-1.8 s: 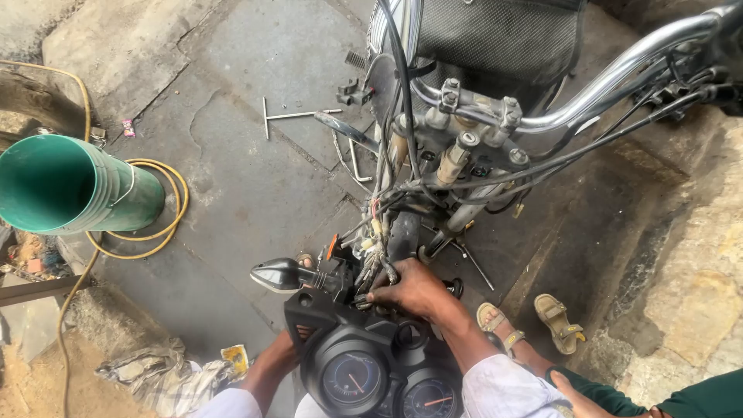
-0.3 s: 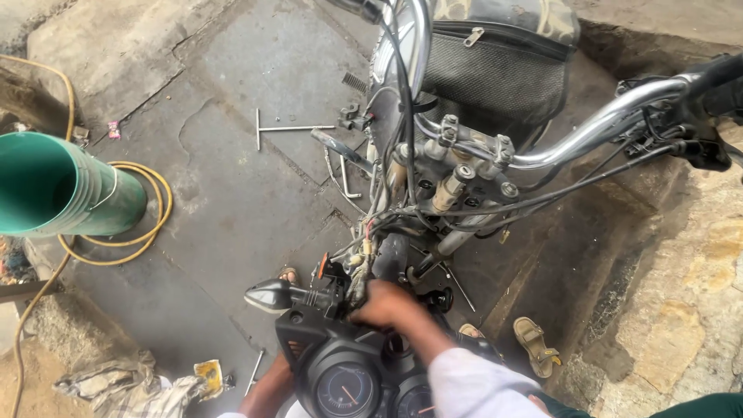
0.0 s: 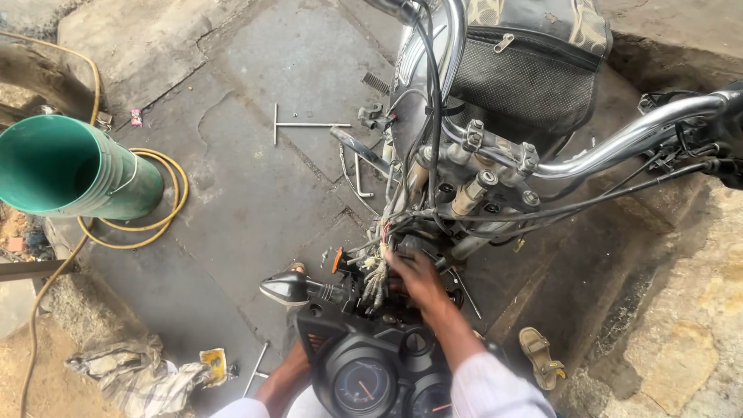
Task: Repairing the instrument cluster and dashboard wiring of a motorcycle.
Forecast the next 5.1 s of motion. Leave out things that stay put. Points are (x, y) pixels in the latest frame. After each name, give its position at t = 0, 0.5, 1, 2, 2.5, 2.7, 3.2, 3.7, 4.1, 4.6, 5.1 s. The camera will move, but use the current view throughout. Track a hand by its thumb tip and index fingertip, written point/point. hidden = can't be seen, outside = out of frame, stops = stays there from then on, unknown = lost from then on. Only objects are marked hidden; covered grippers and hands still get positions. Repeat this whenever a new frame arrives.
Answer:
black instrument cluster with two gauges: (392, 367) (392, 364) (409, 365) (412, 332) (459, 304) (459, 304) (459, 304) (459, 304) (454, 313) (462, 313) (426, 330)
black cable bundle with white connectors: hidden hidden hidden hidden (515, 225) (522, 229) (527, 247) (513, 265) (508, 257) (514, 262) (501, 272)
dusty wiring harness with colored wires: (380, 262) (384, 258) (378, 256) (395, 232) stops
left hand: (339, 343)/(345, 340) (342, 341)/(345, 335) (342, 325)/(348, 321) (321, 313)/(322, 300) unknown
right hand: (383, 258)/(407, 252) (379, 282)/(378, 269) (367, 300)/(377, 260) (505, 274)/(507, 269) (517, 215)/(529, 203) (523, 226)/(533, 220) (517, 242)/(516, 240) (507, 273)/(509, 262) (509, 255)/(502, 260) (510, 269)/(516, 261) (485, 310)/(496, 300)

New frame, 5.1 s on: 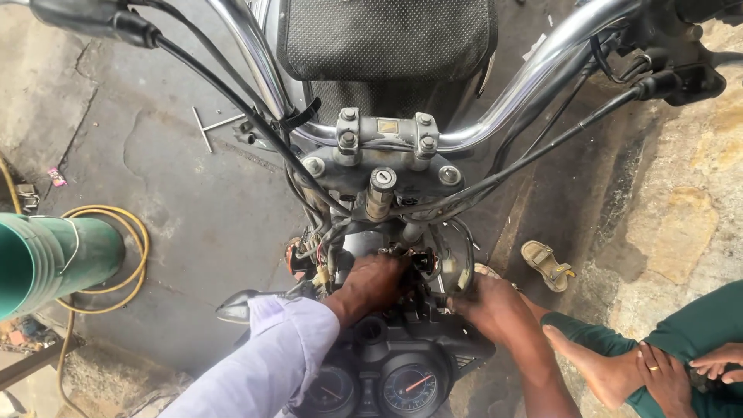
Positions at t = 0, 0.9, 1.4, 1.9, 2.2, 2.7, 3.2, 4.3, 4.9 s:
black instrument cluster with two gauges: (376, 369) (368, 380) (368, 376) (377, 372) (385, 370) (383, 359) (386, 365) (388, 341) (385, 314)
black cable bundle with white connectors: (457, 250) (455, 275) (432, 269) (445, 255) (451, 257) (429, 251) (431, 254) (457, 251) (442, 271)
left hand: (411, 288)/(408, 276) (397, 302)/(400, 288) (400, 300)/(400, 292) (409, 295)/(403, 291) (409, 298)/(410, 286) (407, 249)/(419, 227) (403, 243)/(406, 215) (410, 253)/(409, 226) (412, 245)/(415, 224)
right hand: (448, 302)/(461, 281) (439, 298)/(441, 292) (410, 310)/(407, 302) (458, 303)/(463, 292) (441, 254)/(444, 241) (414, 262)/(413, 242) (408, 285)/(410, 258) (440, 308)/(429, 271) (434, 280)/(436, 281)

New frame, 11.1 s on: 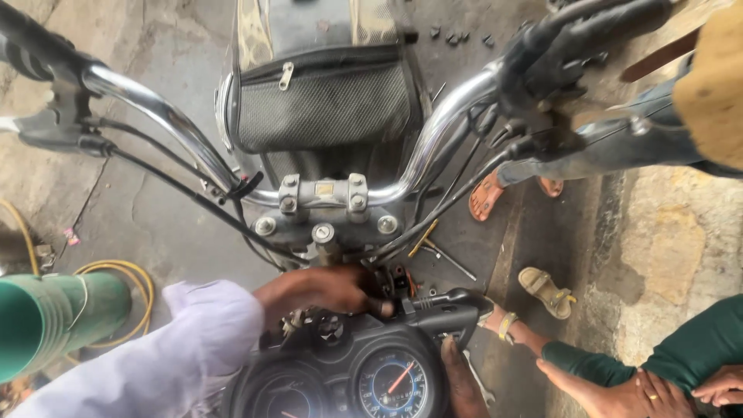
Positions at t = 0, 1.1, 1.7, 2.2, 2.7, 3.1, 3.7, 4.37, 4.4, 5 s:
black instrument cluster with two gauges: (346, 372) (288, 346) (297, 337) (277, 344) (284, 333) (289, 348) (293, 345) (289, 320) (288, 322) (295, 327)
left hand: (388, 308)/(378, 296) (367, 280)/(355, 284) (379, 285)/(364, 295) (361, 281)/(349, 299) (363, 269)/(355, 283) (373, 276)/(353, 280) (376, 274)/(355, 284) (368, 258)/(357, 272) (367, 261)/(360, 271) (377, 272)/(360, 292)

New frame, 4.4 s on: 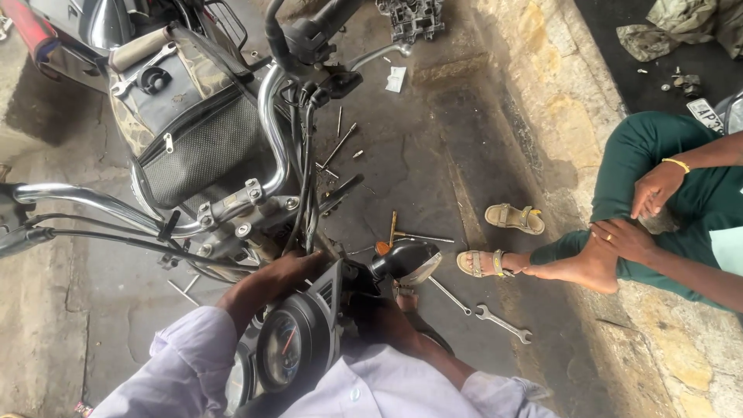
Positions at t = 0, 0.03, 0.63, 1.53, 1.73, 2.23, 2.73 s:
black instrument cluster with two gauges: (290, 332) (289, 333) (294, 331) (296, 327) (304, 301) (269, 272) (232, 274)
left hand: (323, 249)/(327, 269) (323, 251)/(328, 267) (329, 252)/(331, 278) (265, 403)/(226, 328) (254, 384)/(228, 328) (193, 336)/(172, 297) (181, 328)/(151, 291)
right hand: (354, 317)/(349, 308) (355, 316)/(349, 307) (364, 309)/(354, 302) (381, 329)/(383, 302) (390, 313)/(382, 302) (370, 263)/(373, 276) (358, 301)/(366, 305)

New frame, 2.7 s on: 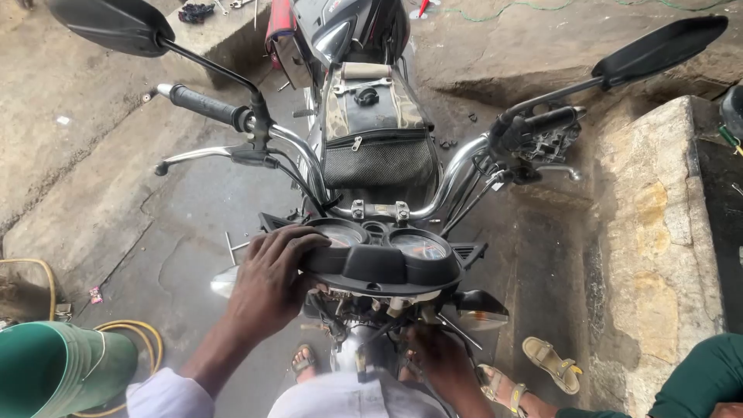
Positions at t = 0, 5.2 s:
right hand: (414, 336)/(415, 344) outside

